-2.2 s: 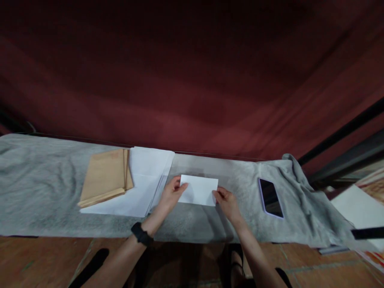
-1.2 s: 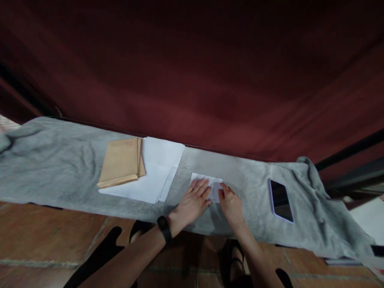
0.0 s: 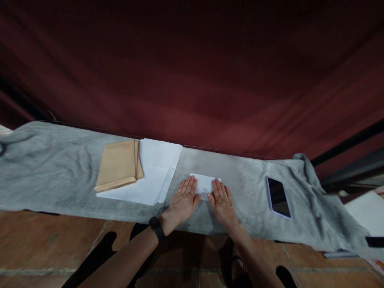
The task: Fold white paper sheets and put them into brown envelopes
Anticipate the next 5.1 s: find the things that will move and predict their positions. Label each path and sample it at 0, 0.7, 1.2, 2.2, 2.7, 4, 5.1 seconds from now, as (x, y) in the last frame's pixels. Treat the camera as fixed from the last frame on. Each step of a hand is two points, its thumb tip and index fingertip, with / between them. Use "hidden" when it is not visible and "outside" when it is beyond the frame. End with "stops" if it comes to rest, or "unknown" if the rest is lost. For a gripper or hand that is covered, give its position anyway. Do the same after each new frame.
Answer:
left hand: (198, 196)/(196, 182) (205, 192)/(204, 178) (203, 190)/(198, 177) (203, 193)/(195, 177) (202, 194)/(195, 178) (206, 209)/(208, 192) (209, 200)/(208, 185)
right hand: (210, 195)/(214, 182) (213, 194)/(217, 181) (212, 197)/(217, 184) (210, 201)/(215, 186) (214, 202)/(218, 187) (212, 200)/(214, 185) (220, 193)/(218, 184)

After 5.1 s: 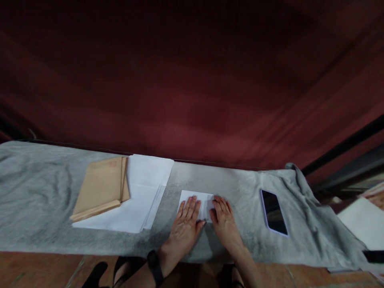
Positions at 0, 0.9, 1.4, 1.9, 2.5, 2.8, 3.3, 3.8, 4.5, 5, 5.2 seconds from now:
brown envelope: (100, 186) (100, 186) (100, 186) (100, 186) (100, 186) (100, 186) (100, 186) (100, 186) (98, 184) (121, 174) (133, 169)
left hand: (202, 221)/(201, 203) (190, 214)/(183, 198) (180, 204)/(184, 194) (184, 200)/(188, 193) (183, 203)/(184, 191) (183, 203)/(185, 192) (196, 211)/(198, 201) (196, 219)/(191, 199) (113, 186)/(92, 182) unknown
right hand: (213, 212)/(211, 202) (207, 217)/(213, 201) (216, 215)/(212, 201) (215, 210)/(209, 203) (212, 209)/(215, 197) (211, 209)/(215, 194) (201, 217)/(201, 202) (205, 218)/(211, 202) (195, 220)/(196, 204) stops

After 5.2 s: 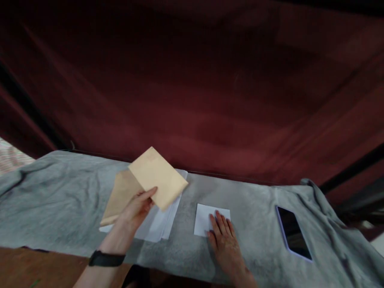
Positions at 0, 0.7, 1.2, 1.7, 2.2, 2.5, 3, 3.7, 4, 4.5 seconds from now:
brown envelope: (158, 178) (199, 200) (216, 204) (212, 220) (208, 221) (205, 220) (206, 223) (210, 233) (214, 233) (204, 226)
left hand: (158, 192)/(155, 187) (205, 214)/(199, 210) (217, 232)/(213, 229) (210, 236)/(221, 210) (210, 236)/(221, 209) (210, 239)/(218, 208) (214, 245)/(219, 209) (214, 268)/(226, 222) (210, 257)/(220, 218) (203, 242)/(215, 212)
right hand: (210, 234)/(211, 217) (221, 219)/(216, 216) (228, 214)/(223, 215) (230, 227)/(224, 224) (226, 225)/(225, 221) (235, 217)/(237, 212) (238, 223)/(230, 220) (232, 229)/(225, 227) (234, 226)/(226, 229) (237, 219)/(227, 221)

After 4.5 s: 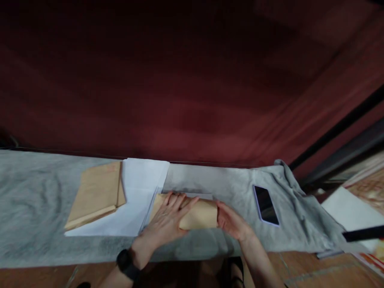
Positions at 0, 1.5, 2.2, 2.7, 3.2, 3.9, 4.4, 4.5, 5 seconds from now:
folded white paper: (198, 197) hidden (207, 203) (209, 199) hidden hidden hidden hidden hidden
brown envelope: (185, 213) (164, 201) (175, 201) (181, 203) (182, 203) (187, 199) (194, 193) (195, 192) (192, 196)
left hand: (186, 228)/(196, 199) (164, 217)/(171, 185) (176, 215)/(183, 185) (179, 218)/(188, 188) (178, 217)/(188, 189) (185, 216)/(189, 187) (182, 199)/(178, 201) (189, 207)/(188, 208) (193, 209)/(190, 203)

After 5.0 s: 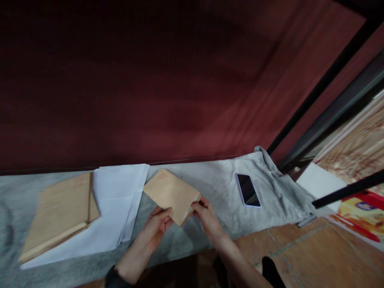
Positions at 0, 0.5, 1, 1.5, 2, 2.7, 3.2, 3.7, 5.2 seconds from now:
brown envelope: (172, 196) (177, 201) stops
left hand: (174, 210)/(171, 204) (167, 209)/(165, 193) (164, 208)/(169, 197) (184, 193)/(186, 183) (184, 195)/(186, 184) (178, 221)/(183, 205) (170, 236)/(181, 223) (177, 229)/(182, 208) (174, 239)/(183, 228)
right hand: (193, 204)/(190, 200) (190, 212)/(191, 212) (194, 206)/(189, 199) (188, 211)/(183, 198) (191, 209)/(183, 202) (192, 208)/(185, 201) (191, 207)/(184, 201) (179, 200)/(176, 189) (166, 213)/(159, 205)

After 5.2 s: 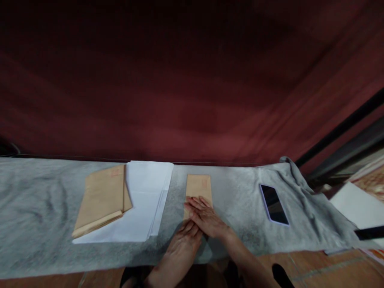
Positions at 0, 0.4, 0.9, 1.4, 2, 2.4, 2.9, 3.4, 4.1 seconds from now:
left hand: (197, 240)/(205, 231) (205, 237)/(209, 234) (184, 217)/(192, 204) (193, 215)/(195, 202) (196, 231)/(198, 209) (194, 240)/(200, 218) (191, 234)/(199, 224) (193, 241)/(201, 234) (196, 232)/(200, 226)
right hand: (191, 213)/(184, 204) (202, 201)/(201, 189) (203, 206)/(202, 191) (201, 225)/(199, 206) (204, 237)/(200, 216) (205, 240)/(200, 217) (207, 233)/(200, 220) (208, 233)/(201, 222) (209, 224)/(202, 222)

